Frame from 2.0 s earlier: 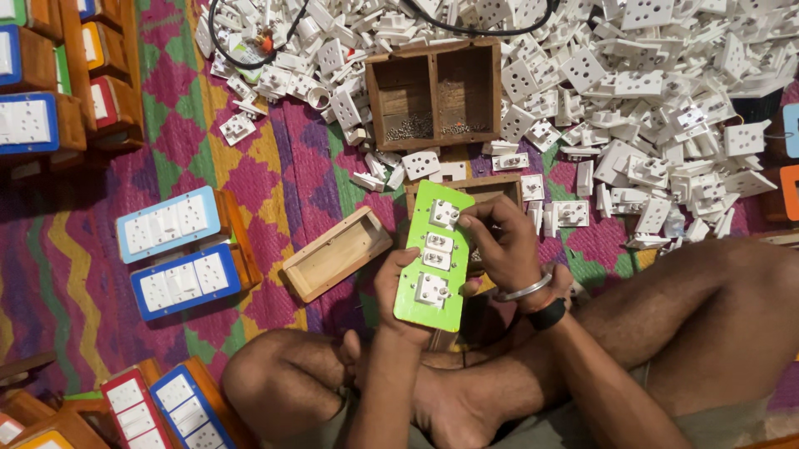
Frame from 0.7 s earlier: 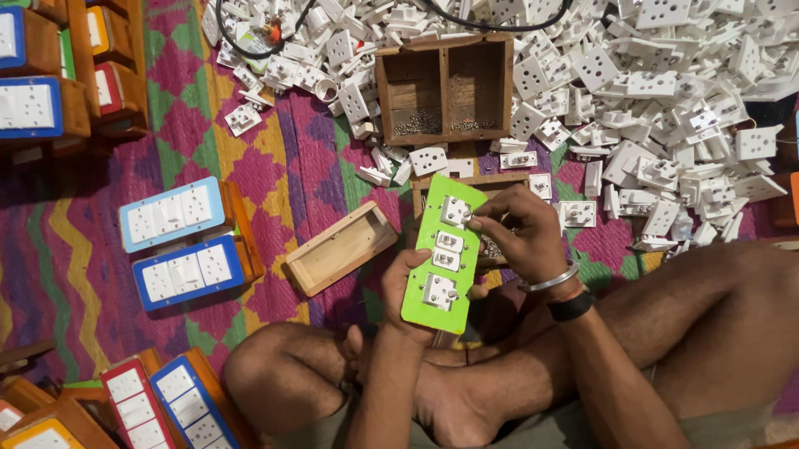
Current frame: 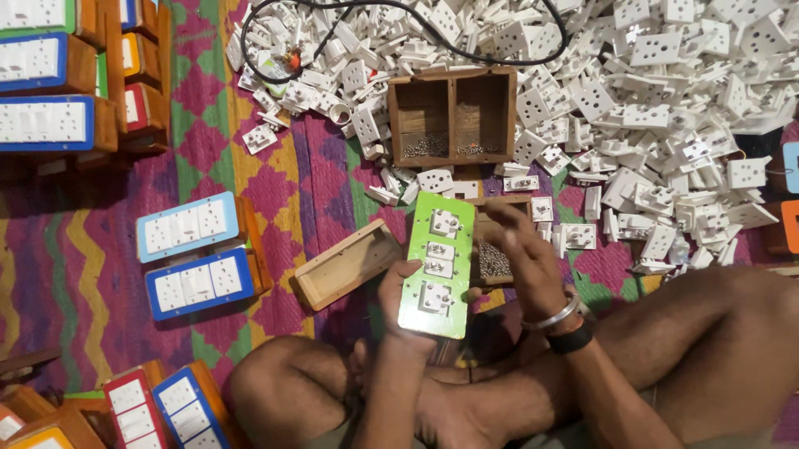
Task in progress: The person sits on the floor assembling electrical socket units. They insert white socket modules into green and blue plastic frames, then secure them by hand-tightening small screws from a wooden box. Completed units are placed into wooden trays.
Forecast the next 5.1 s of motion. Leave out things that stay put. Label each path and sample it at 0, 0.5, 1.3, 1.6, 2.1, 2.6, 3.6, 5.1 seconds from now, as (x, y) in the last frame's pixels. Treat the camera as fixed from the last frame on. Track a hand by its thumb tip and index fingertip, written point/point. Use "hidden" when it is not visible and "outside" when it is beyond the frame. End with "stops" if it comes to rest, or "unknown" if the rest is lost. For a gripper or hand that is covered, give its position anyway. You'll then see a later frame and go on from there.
green faceplate with white sockets: (437, 264) (434, 262) (453, 272) (463, 275) (463, 277) (463, 278) (466, 278) (33, 302)
wooden tray with orange sides: (347, 264) (347, 264) (347, 264) (347, 264) (347, 264) (347, 264) (347, 264) (170, 234)
left hand: (414, 264)/(452, 242) (412, 261)/(446, 233) (450, 272)/(443, 229) (463, 279)/(458, 234) (467, 282)/(463, 235) (467, 281)/(464, 236) (474, 286)/(472, 238) (183, 249)/(126, 214)
right hand: (504, 238)/(479, 232) (506, 234)/(510, 242) (501, 235)/(501, 235) (494, 233)/(497, 228) (489, 240)/(485, 233) (483, 240)/(486, 232) (489, 239)/(502, 231) (470, 239)/(479, 227)

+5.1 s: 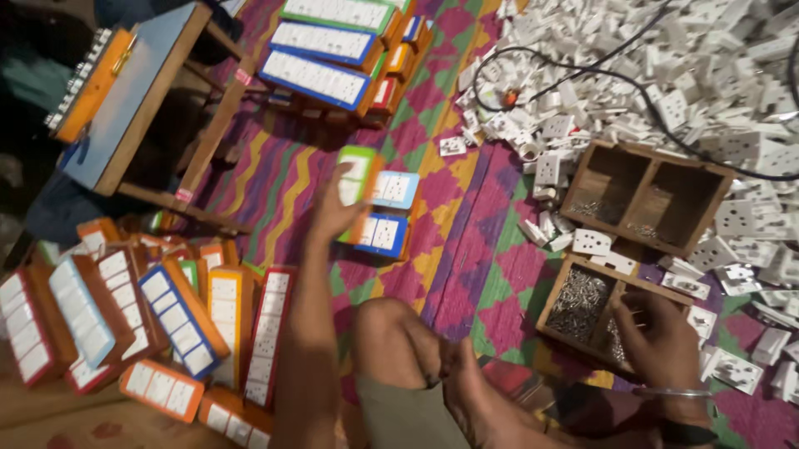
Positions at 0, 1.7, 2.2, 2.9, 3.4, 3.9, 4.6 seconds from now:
green faceplate with white sockets: (353, 185) hidden (326, 218) stops
wooden tray with orange sides: (371, 190) hidden (346, 225) stops
blue faceplate with three openings: hidden hidden (669, 396) (580, 281) (593, 323) (535, 291) (560, 290)
wooden tray with pale interior: hidden hidden (606, 406) (489, 305) (452, 286) stops
left hand: (375, 204)/(356, 163) outside/(612, 386) outside/(591, 379) (499, 347)/(506, 323) (528, 298)/(561, 309) (482, 281)/(504, 267) (501, 271)/(529, 262)

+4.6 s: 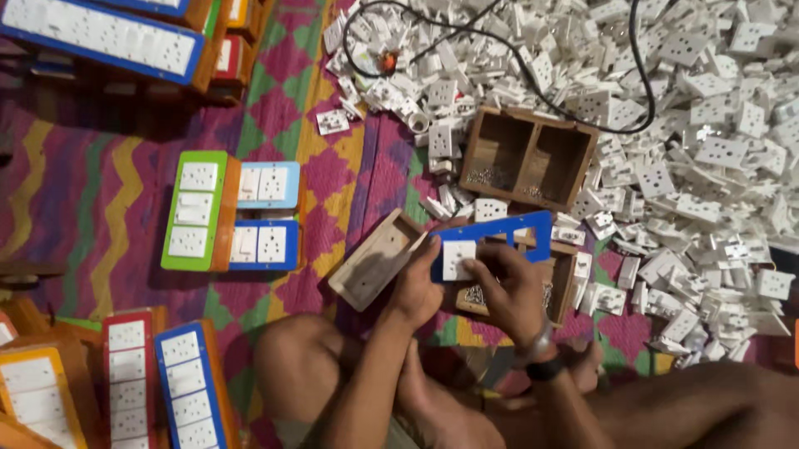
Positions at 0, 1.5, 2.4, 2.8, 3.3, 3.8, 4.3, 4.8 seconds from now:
blue faceplate with three openings: (492, 244) (462, 242) (476, 248) (477, 249) (457, 232) (444, 221) (468, 242) (489, 250)
white socket module: (458, 259) (435, 255) (449, 259) (449, 260) (434, 246) (421, 235) (443, 254) (458, 271)
left hand: (431, 237)/(456, 220) (432, 247)/(441, 223) (443, 255)/(449, 230) (446, 254)/(454, 234) (424, 243)/(434, 224) (417, 233)/(424, 218) (434, 246)/(444, 225) (452, 256)/(467, 239)
right hand: (481, 259)/(487, 249) (503, 275)/(487, 267) (463, 282)/(457, 276) (462, 277)/(471, 284) (472, 299)/(492, 284) (476, 264)/(478, 260) (458, 275)/(457, 268) (470, 260)/(470, 255)

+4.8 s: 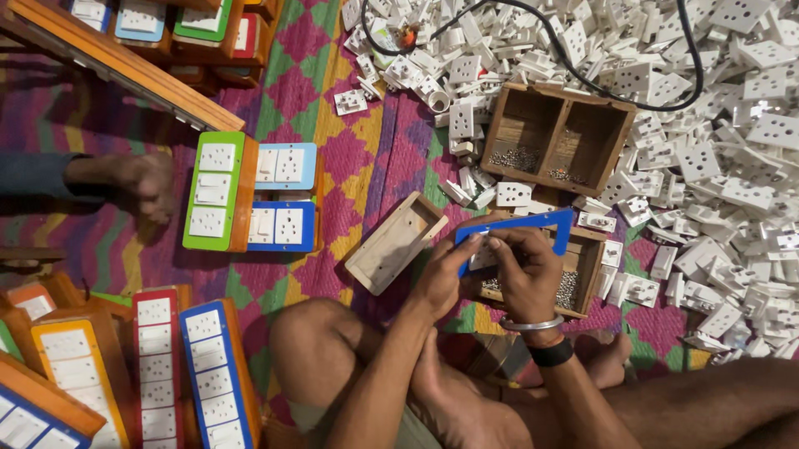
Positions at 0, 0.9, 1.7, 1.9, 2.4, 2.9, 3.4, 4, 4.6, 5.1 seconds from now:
blue faceplate with three openings: (514, 232) (542, 225) (525, 209) (534, 189) (540, 225) (546, 229) (549, 231) (546, 231) (549, 233) (535, 219)
white socket module: (481, 253) (502, 237) (489, 228) (494, 222) (510, 251) (518, 252) (523, 253) (516, 255) (518, 255) (506, 250)
left hand: (474, 237)/(491, 220) (496, 260)/(480, 204) (476, 238)/(482, 221) (476, 240)/(482, 221) (499, 263)/(501, 246) (510, 266)/(510, 241) (513, 267)/(513, 241) (505, 268)/(507, 251) (507, 268)/(510, 252) (493, 260)/(497, 246)
right hand: (494, 242)/(494, 236) (564, 226)/(552, 231) (572, 271)/(576, 271) (562, 300)/(566, 298) (544, 288)/(549, 293) (543, 274)/(537, 272) (539, 270)/(536, 270) (532, 270)/(539, 267) (523, 271)/(544, 269) (510, 304)/(533, 256)

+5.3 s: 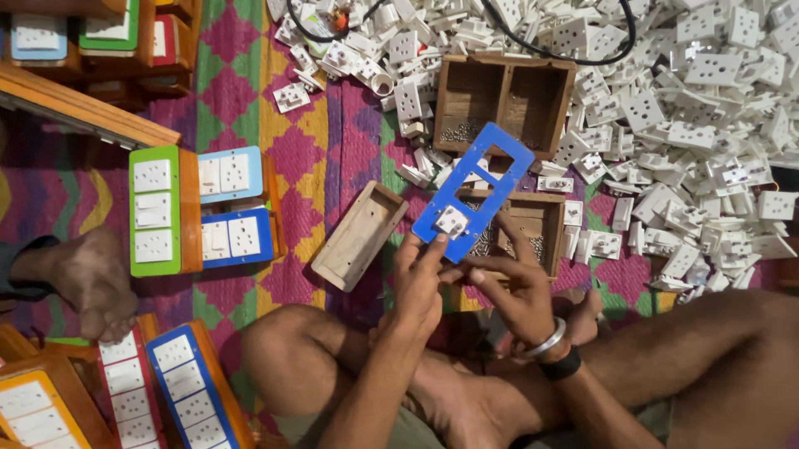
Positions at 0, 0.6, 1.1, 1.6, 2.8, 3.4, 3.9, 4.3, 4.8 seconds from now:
blue faceplate with three openings: (474, 191) (474, 189) (471, 188) (476, 196) (505, 210) (500, 210) (507, 211) (503, 209) (488, 207)
white socket module: (451, 222) (451, 219) (450, 219) (455, 223) (481, 242) (479, 241) (491, 240) (486, 241) (471, 232)
left hand: (443, 234)/(444, 219) (443, 234)/(443, 221) (444, 235)/(445, 220) (450, 238)/(450, 220) (474, 250)/(475, 219) (473, 254)/(473, 220) (477, 254)/(476, 223) (472, 252)/(470, 225) (462, 245)/(456, 214)
right hand: (469, 274)/(477, 234) (473, 281)/(478, 242) (514, 257)/(519, 254) (514, 254)/(517, 249) (492, 231)/(496, 225) (487, 232)/(493, 230) (507, 218)/(506, 221) (520, 222)/(511, 226) (540, 220)/(519, 223)

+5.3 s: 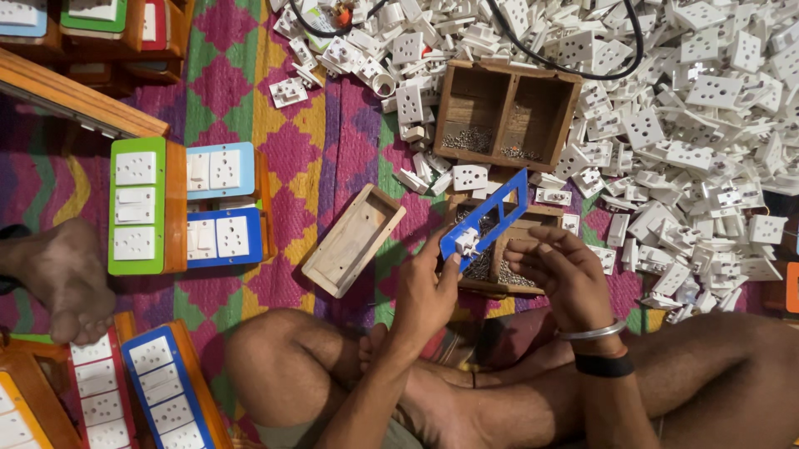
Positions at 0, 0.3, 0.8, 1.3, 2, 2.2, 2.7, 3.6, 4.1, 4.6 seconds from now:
blue faceplate with three openings: (484, 221) (493, 220) (502, 222) (502, 224) (506, 224) (504, 223) (510, 224) (523, 230) (478, 223) (447, 195)
white socket module: (467, 242) (474, 245) (480, 251) (480, 253) (486, 257) (484, 255) (488, 254) (498, 251) (441, 258) (419, 233)
left hand: (456, 255)/(454, 226) (462, 257)/(460, 229) (469, 259)/(470, 230) (469, 262)/(469, 231) (472, 267)/(474, 233) (473, 265)/(474, 233) (474, 267)/(477, 236) (474, 266)/(489, 237) (463, 272)/(420, 201) (445, 241)/(400, 190)
right hand: (546, 247)/(532, 233) (528, 250)/(523, 241) (497, 246)/(496, 239) (495, 245)/(492, 239) (497, 238)/(501, 240) (499, 237)/(504, 237) (501, 241)/(514, 242) (545, 224)/(536, 238) (500, 252)/(489, 249) (575, 197)/(574, 179)

